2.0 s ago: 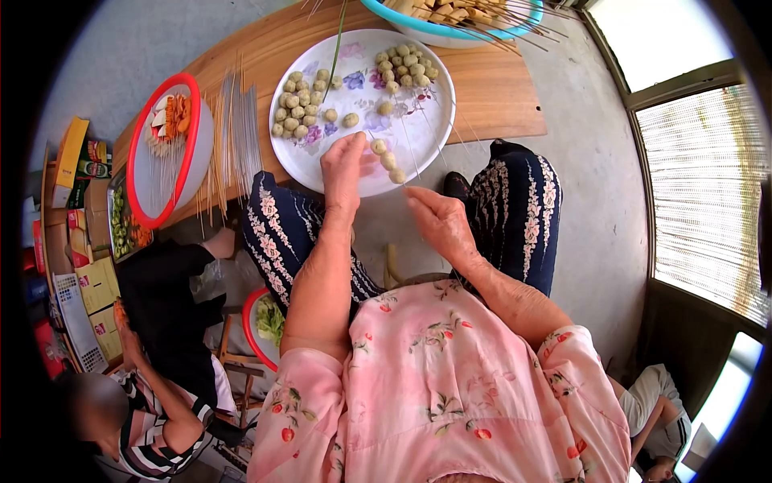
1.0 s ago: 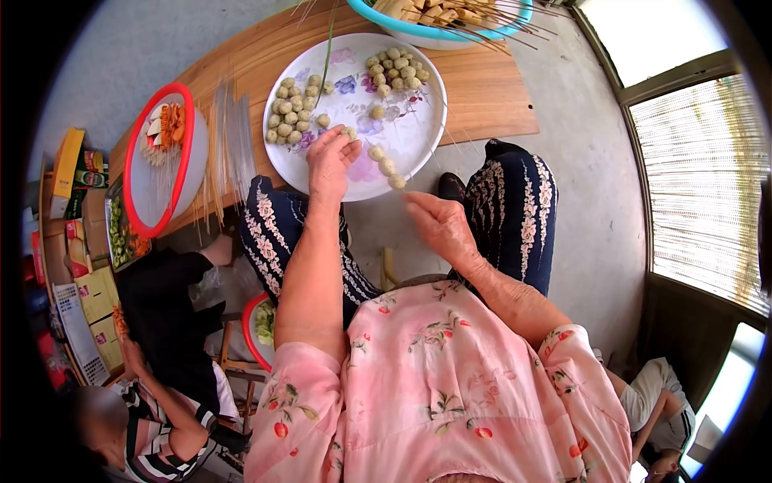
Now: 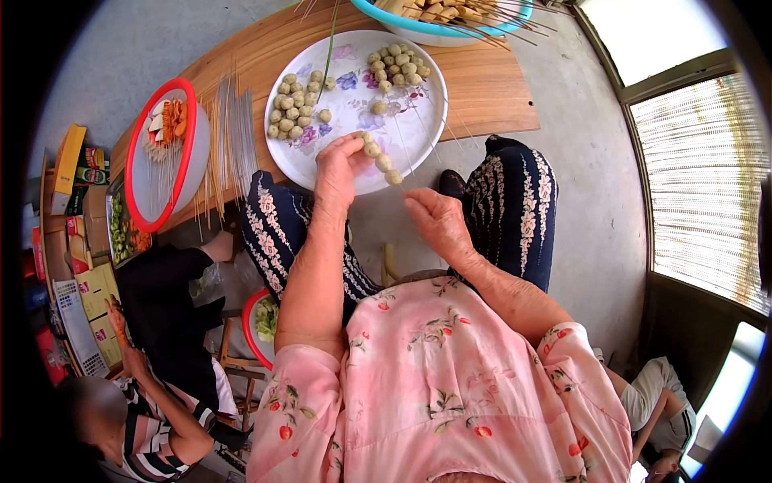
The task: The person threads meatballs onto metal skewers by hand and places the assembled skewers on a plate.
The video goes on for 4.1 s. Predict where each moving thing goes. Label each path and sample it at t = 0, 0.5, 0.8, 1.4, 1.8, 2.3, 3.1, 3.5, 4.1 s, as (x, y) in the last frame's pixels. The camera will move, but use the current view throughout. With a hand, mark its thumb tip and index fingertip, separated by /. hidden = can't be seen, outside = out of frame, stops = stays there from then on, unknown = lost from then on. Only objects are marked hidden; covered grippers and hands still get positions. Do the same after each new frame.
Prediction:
metal skewer with meatballs: (393, 178) (394, 176) (390, 157) (395, 110) (395, 84) (387, 90) stops
metal skewer: hidden hidden hidden hidden hidden hidden hidden (248, 153) (412, 146)
meatball: (364, 139) (367, 137) (365, 117) (377, 70) hidden hidden hidden hidden hidden
meatball: (378, 107) (378, 107) (378, 107) (379, 109) (364, 122) (347, 138) stops
left hand: (358, 139)/(365, 134) (360, 138)/(366, 131) (347, 118)/(354, 116) (379, 121)/(380, 111) (357, 140)/(356, 136) (304, 145)/(300, 143) (261, 191)/(258, 193) (255, 182)/(260, 187) (369, 181)/(363, 175)
right hand: (409, 202)/(409, 200) (405, 195)/(405, 190) (417, 205)/(415, 197) (414, 154)/(414, 147) (404, 117)/(411, 117) (398, 149)/(399, 143) (383, 169)/(382, 162) (379, 172)/(378, 165) (410, 141)/(397, 148)

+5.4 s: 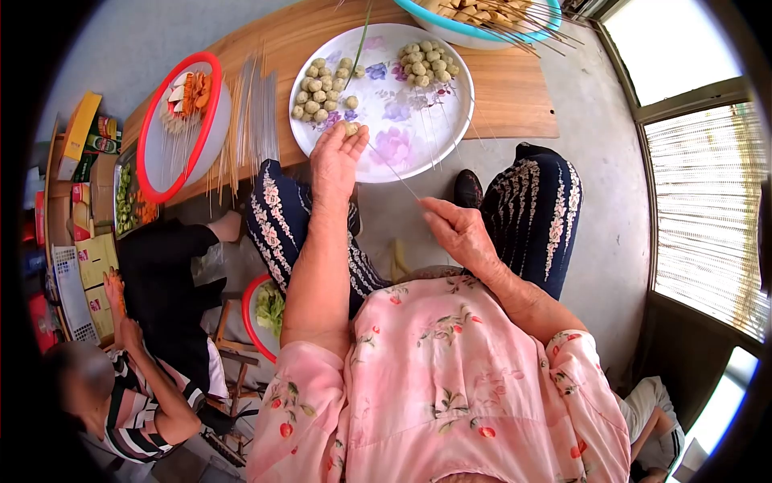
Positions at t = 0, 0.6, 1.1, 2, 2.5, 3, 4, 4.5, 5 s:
metal skewer: (408, 187) (407, 187) (410, 182) (414, 170) (419, 171) (415, 170) stops
meatball: (351, 129) (356, 127) (378, 137) (390, 134) (397, 135) (391, 134) (392, 138) (395, 143) (397, 147)
meatball: (351, 103) (351, 103) (351, 103) (352, 106) (353, 107) (371, 120) (383, 129) (387, 134) (390, 136)
left hand: (339, 126)/(345, 124) (347, 126)/(349, 121) (368, 135)/(371, 129) (356, 110)/(355, 96) (353, 109)/(350, 100) (364, 117)/(366, 111) (376, 123)/(378, 117) (379, 124)/(381, 121) (323, 116)/(309, 100)
right hand: (430, 218)/(425, 205) (428, 216)/(423, 203) (423, 203)/(419, 189) (428, 196)/(425, 183) (432, 197)/(430, 184) (430, 195)/(426, 180) (427, 193)/(424, 179) (423, 187)/(420, 176) (426, 192)/(424, 182)

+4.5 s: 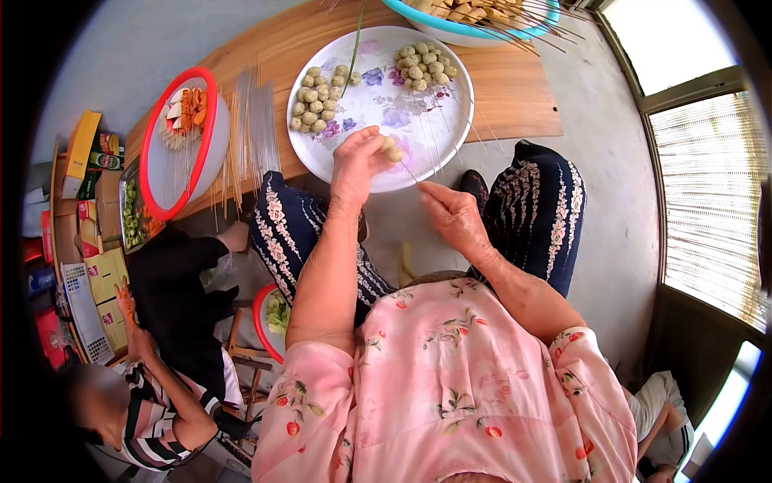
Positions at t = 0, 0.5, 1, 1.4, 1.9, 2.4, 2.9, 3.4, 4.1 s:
meatball: hidden hidden hidden (331, 128) (354, 130) (367, 131) (377, 133) (387, 134) (392, 134)
left hand: (377, 134)/(380, 130) (321, 127)/(306, 112) (321, 125)/(309, 119) (333, 122)/(319, 122) (346, 127)/(350, 123) (356, 130)/(363, 124) (367, 132)/(366, 123) (379, 134)/(379, 125) (362, 120)/(356, 115)

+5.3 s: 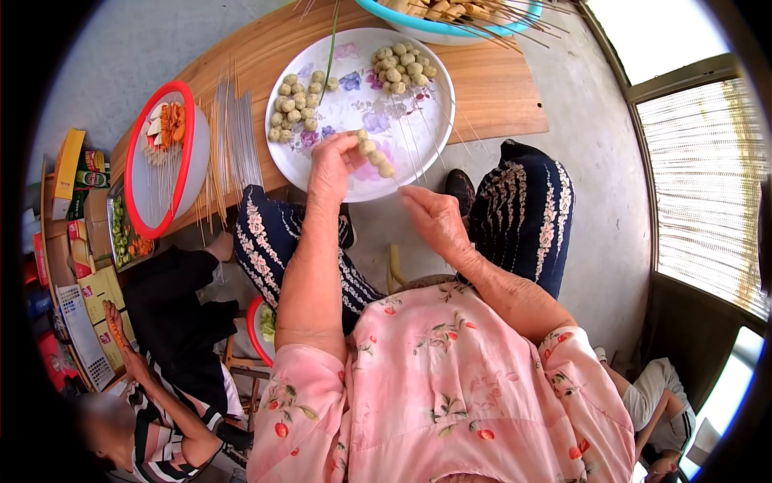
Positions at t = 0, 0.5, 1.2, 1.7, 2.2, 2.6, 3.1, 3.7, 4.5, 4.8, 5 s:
metal skewer: (394, 181) (379, 169) (376, 113) stops
meatball: (386, 170) (369, 158) (373, 94) stops
meatball: (376, 158) (360, 147) (369, 85) stops
meatball: (367, 147) (350, 136) (366, 76) stops
meatball: (361, 136) (343, 126) (363, 67) stops
left hand: (354, 137)/(363, 134) (337, 126)/(343, 120) (290, 101)/(295, 96) (302, 103)/(307, 99) (302, 106)/(307, 100) (298, 102)/(304, 97) (259, 111)/(263, 106) (233, 197)/(235, 196) (247, 217)/(249, 217) (239, 227)/(242, 230) (239, 237)/(241, 242)
right hand: (406, 201)/(404, 190) (406, 205)/(404, 195) (389, 139)/(389, 139) (396, 145)/(396, 134) (411, 133)/(410, 125) (389, 153)/(391, 148) (401, 149)/(402, 138) (385, 173)/(380, 162) (371, 180)/(365, 173) (368, 183)/(362, 176) (367, 186)/(361, 179)

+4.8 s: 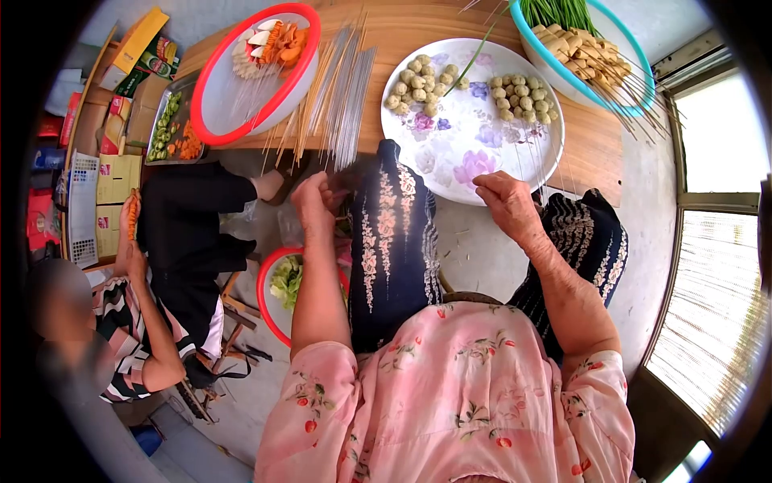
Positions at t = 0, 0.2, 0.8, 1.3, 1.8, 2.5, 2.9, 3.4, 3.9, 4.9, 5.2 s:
metal skewer: (330, 140) (330, 150) (564, 123) (544, 122) (495, 80) (488, 50) (525, 38) (621, 9) (539, 72) (515, 90) (494, 99)
green vegetable stalk: (478, 51) (478, 51) (478, 51) (478, 51) (478, 51) (486, 50) (529, 28) (628, 25) (636, 66) stops
meatball: hidden hidden hidden hidden hidden hidden hidden hidden hidden (455, 71) (448, 48)
left hand: (319, 173)/(320, 178) (319, 183)/(319, 189) (461, 174)/(460, 177) (461, 52)/(454, 51) (425, 48)/(426, 47) (413, 39)/(414, 38) (421, 38)/(422, 36) (423, 36)/(426, 36) (439, 43)/(440, 47) (454, 67)/(453, 66) (442, 39)/(447, 43)
right hand: (481, 190)/(477, 181) (480, 192)/(476, 183) (569, 123)/(548, 117) (542, 90)/(534, 98) (491, 73)/(479, 81) (479, 52)/(475, 54) (524, 43)/(527, 47) (618, 13)/(612, 9) (532, 46)/(517, 54) (516, 87)/(503, 88) (496, 99)/(482, 96)

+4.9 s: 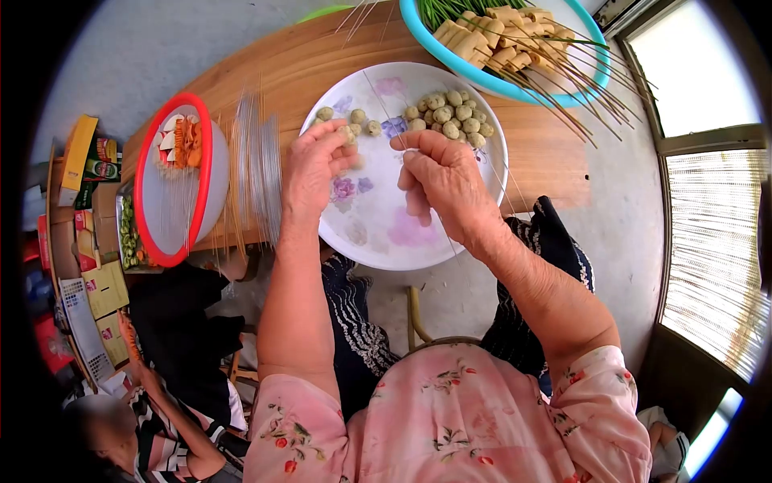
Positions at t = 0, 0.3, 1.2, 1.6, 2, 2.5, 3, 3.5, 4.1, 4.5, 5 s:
metal skewer: (408, 155) (384, 175) (398, 164) (397, 156) (390, 160) (379, 184) (379, 182) (378, 180) (381, 173) stops
meatball: (345, 134) (323, 117) (369, 124) (372, 120) (365, 129) (345, 149) (347, 147) (345, 144) (351, 137) stops
meatball: hidden hidden hidden hidden (320, 145) (312, 117) (319, 115) (317, 113) (321, 106) stops
left hand: (341, 133)/(344, 126) (311, 111)/(322, 109) (352, 110)/(362, 111) (316, 146)/(307, 134) (323, 146)/(315, 136) (301, 109)/(307, 108) (308, 108)/(313, 102) (305, 105)/(316, 97) (321, 106)/(321, 92) (330, 110)/(320, 88) (305, 94)/(321, 91)
right hand: (406, 153)/(394, 154) (385, 179)/(371, 175) (387, 154)/(374, 156) (395, 153)/(383, 155) (387, 159)/(376, 159) (372, 181)/(363, 181) (373, 180)/(366, 182) (372, 178)/(363, 181) (377, 171)/(366, 174) stops

